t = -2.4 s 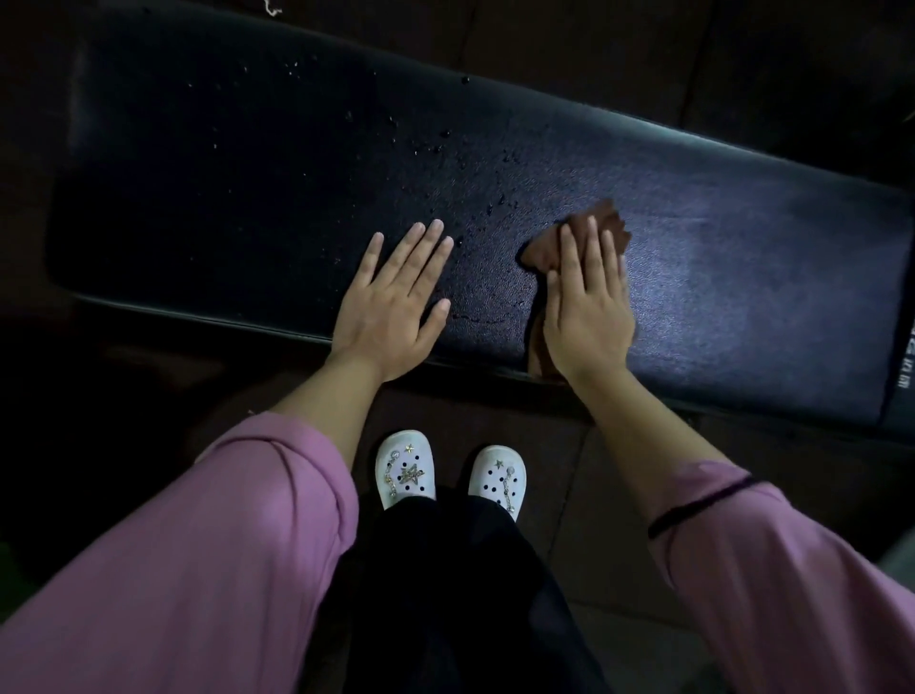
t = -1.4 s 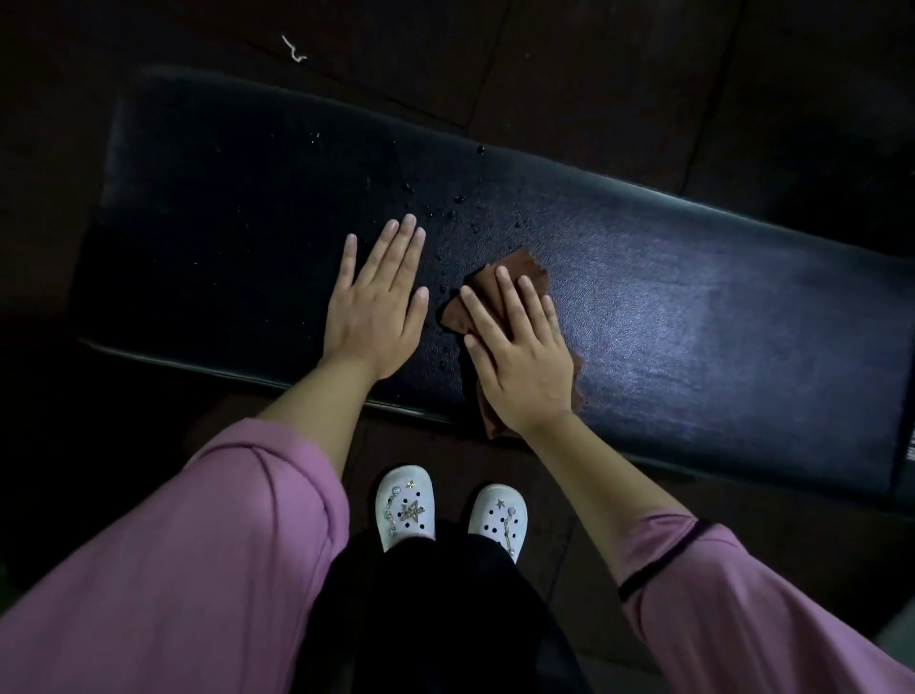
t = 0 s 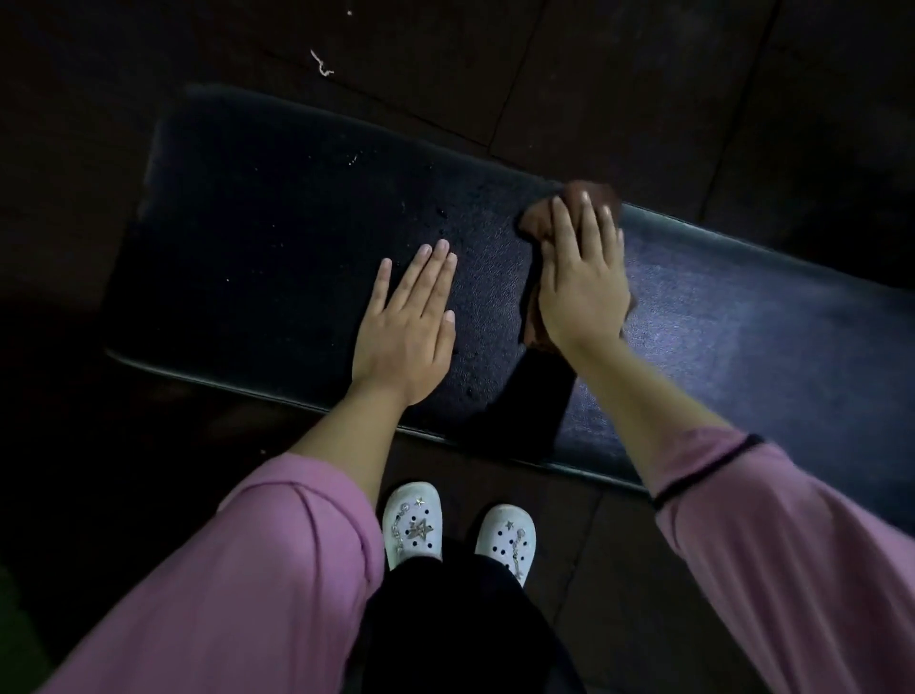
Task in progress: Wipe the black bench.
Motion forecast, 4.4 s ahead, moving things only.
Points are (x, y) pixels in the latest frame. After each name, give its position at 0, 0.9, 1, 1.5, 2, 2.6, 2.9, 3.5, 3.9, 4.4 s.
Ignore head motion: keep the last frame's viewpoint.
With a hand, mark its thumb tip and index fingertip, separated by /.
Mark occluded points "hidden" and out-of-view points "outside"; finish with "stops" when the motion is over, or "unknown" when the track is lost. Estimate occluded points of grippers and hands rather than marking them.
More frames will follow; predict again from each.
brown cloth: (572, 255) (565, 235) (555, 258) (466, 335) (410, 374) (423, 358) (484, 368) (460, 375) (399, 257) (362, 214)
left hand: (446, 309)/(441, 252) (443, 315)/(439, 259) (434, 323)/(432, 266) (358, 342)/(347, 283) (339, 344)/(341, 284) (340, 339)/(341, 282) (339, 341)/(342, 285) (336, 339)/(336, 280) (333, 289)/(307, 227) (307, 247)/(262, 190)
right hand: (553, 244)/(563, 206) (566, 193)/(575, 160) (549, 228)/(556, 189) (441, 338)/(440, 293) (388, 392)/(380, 344) (401, 368)/(393, 323) (471, 374)/(460, 329) (462, 387)/(423, 348) (393, 241)/(378, 194) (340, 226)/(322, 180)

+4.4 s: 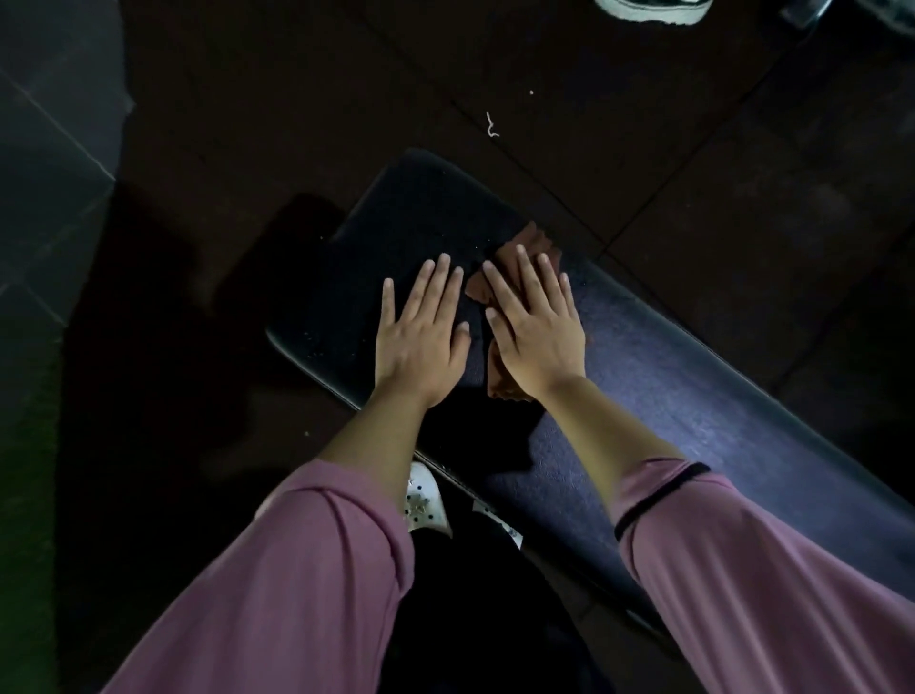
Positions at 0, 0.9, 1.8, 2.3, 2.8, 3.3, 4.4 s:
brown cloth: (516, 305) (539, 296) (509, 238) (546, 299) (457, 323) (433, 402) (395, 389)
left hand: (463, 316)/(448, 260) (464, 319)/(447, 266) (461, 321)/(445, 269) (448, 328)/(431, 281) (363, 335)/(356, 289) (343, 336)/(344, 290) (331, 332)/(333, 289)
right hand: (495, 308)/(494, 264) (514, 290)/(516, 252) (499, 216)/(496, 181) (539, 293)/(543, 261) (432, 323)/(427, 285) (419, 417)/(397, 380) (382, 403)/(365, 365)

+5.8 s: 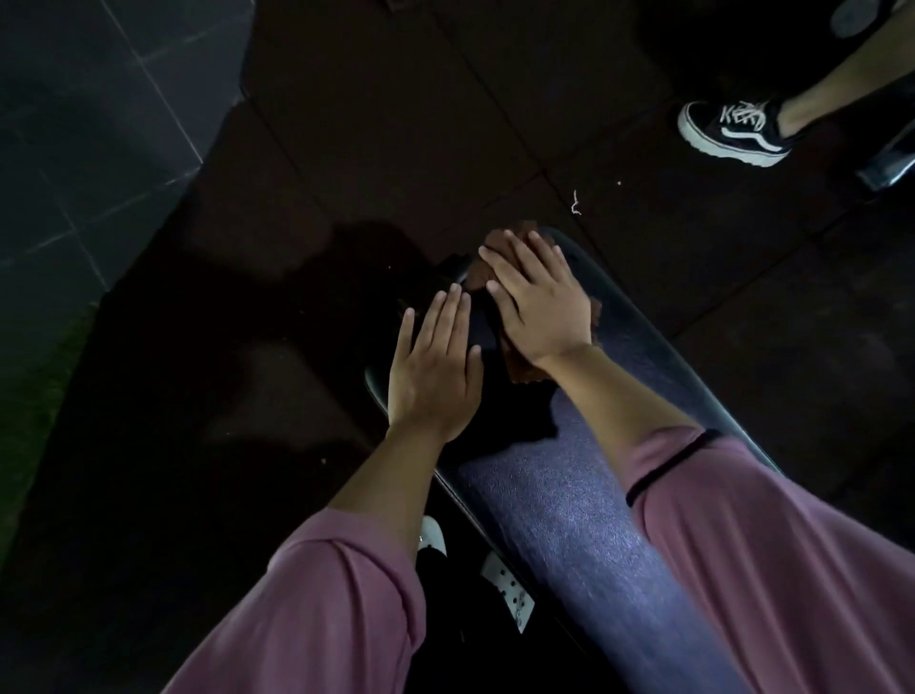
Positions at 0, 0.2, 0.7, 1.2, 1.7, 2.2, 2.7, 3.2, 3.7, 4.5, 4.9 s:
brown cloth: (526, 298) (552, 266) (531, 287) (556, 330) (570, 282) (506, 332) (447, 388) (473, 358) (499, 406) (505, 411) (554, 480)
left hand: (471, 346)/(455, 296) (471, 347)/(455, 297) (473, 345)/(456, 296) (470, 346)/(455, 298) (474, 346)/(458, 298) (409, 362)/(403, 325) (373, 374)/(374, 338) (375, 372)/(377, 338) (371, 373)/(378, 340) (390, 383)/(368, 338) (422, 403)/(419, 295)
right hand: (497, 282)/(490, 254) (539, 241)/(538, 217) (505, 271)/(503, 242) (535, 321)/(536, 287) (569, 262)/(569, 233) (478, 326)/(471, 292) (412, 395)/(400, 355) (441, 356)/(428, 319) (481, 412)/(458, 378) (502, 381)/(502, 336) (609, 381)/(575, 317)

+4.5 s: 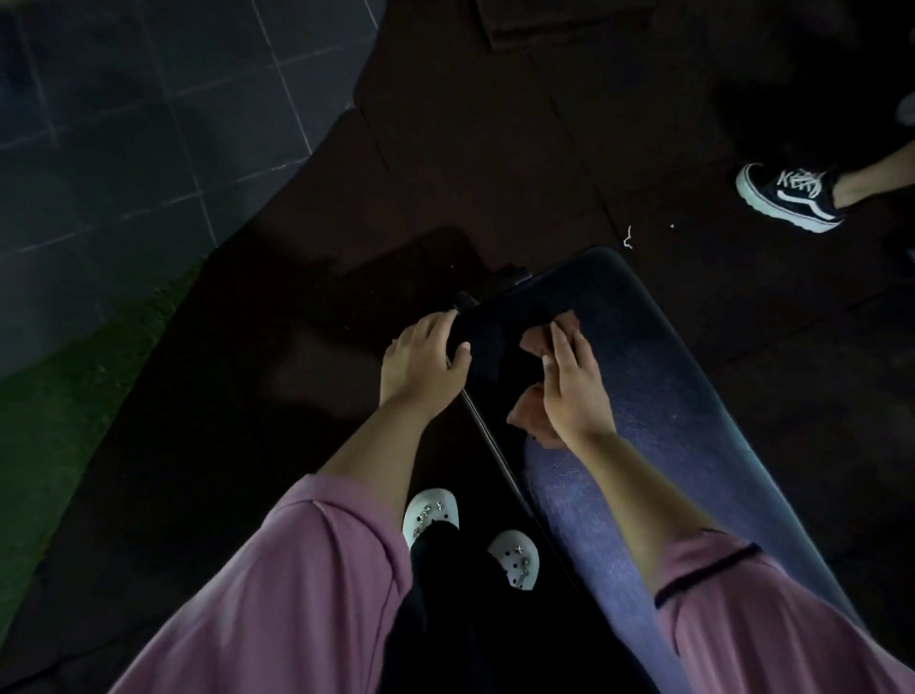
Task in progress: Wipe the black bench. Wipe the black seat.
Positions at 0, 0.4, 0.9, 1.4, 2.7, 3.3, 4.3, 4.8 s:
brown cloth: (546, 384) (591, 397) outside hidden hidden hidden hidden hidden
left hand: (464, 342)/(450, 307) (530, 312)/(532, 256) outside unknown
right hand: (549, 358)/(553, 324) (639, 333)/(622, 293) outside unknown

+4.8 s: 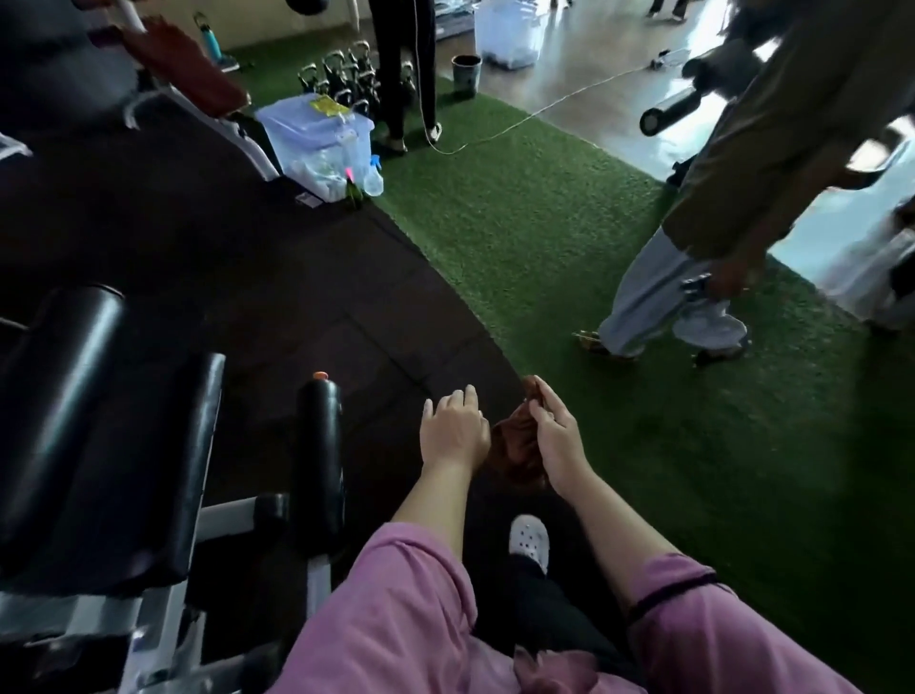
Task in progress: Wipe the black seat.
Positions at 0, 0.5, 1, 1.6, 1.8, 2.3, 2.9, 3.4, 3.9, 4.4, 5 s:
brown cloth: (519, 439) (441, 293) (324, 232) (195, 185) (152, 189) (20, 233) outside outside (61, 437) (67, 439) (72, 433)
left hand: (479, 412)/(467, 382) (406, 282)/(387, 272) (282, 217)/(265, 217) (158, 186)/(135, 192) (116, 187)/(91, 197) outside outside outside (58, 446)/(49, 469) stops
right hand: (529, 404)/(527, 378) (436, 268)/(426, 257) (310, 204)/(298, 200) (173, 167)/(158, 168) (123, 173)/(105, 177) outside outside outside (44, 448)/(33, 463) (54, 440)/(45, 467) (58, 437)/(50, 457)

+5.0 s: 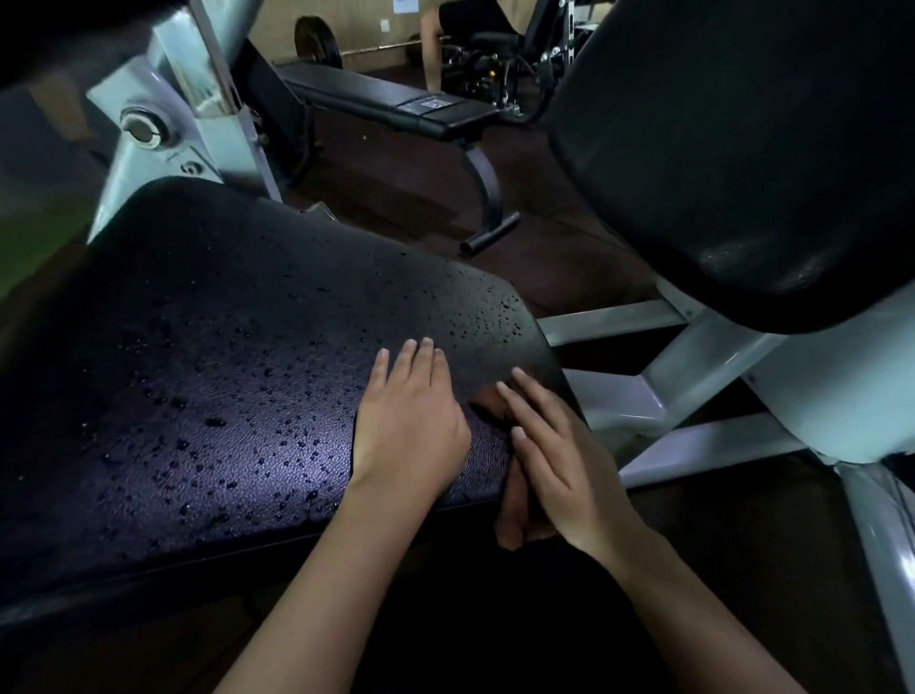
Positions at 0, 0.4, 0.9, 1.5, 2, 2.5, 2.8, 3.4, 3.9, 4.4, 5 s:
brown cloth: (518, 461) (519, 420) (548, 431) (544, 429) (509, 379) (507, 329) (477, 331) (489, 335) (483, 300) (465, 365) (404, 431)
left hand: (453, 379)/(439, 325) (459, 377)/(443, 323) (456, 377)/(444, 331) (462, 370)/(449, 322) (463, 345)/(442, 295) (463, 347)/(438, 295) (462, 347)/(437, 296) (463, 347)/(436, 296) (464, 345)/(438, 296) (419, 366)/(405, 310) (310, 409)/(307, 360)
right hand: (518, 428)/(499, 383) (495, 370)/(485, 334) (532, 381)/(514, 347) (515, 378)/(489, 346) (481, 348)/(455, 313) (506, 308)/(494, 285) (461, 303)/(447, 279) (473, 310)/(460, 285) (486, 273)/(478, 256) (449, 326)/(427, 300) (363, 414)/(327, 375)

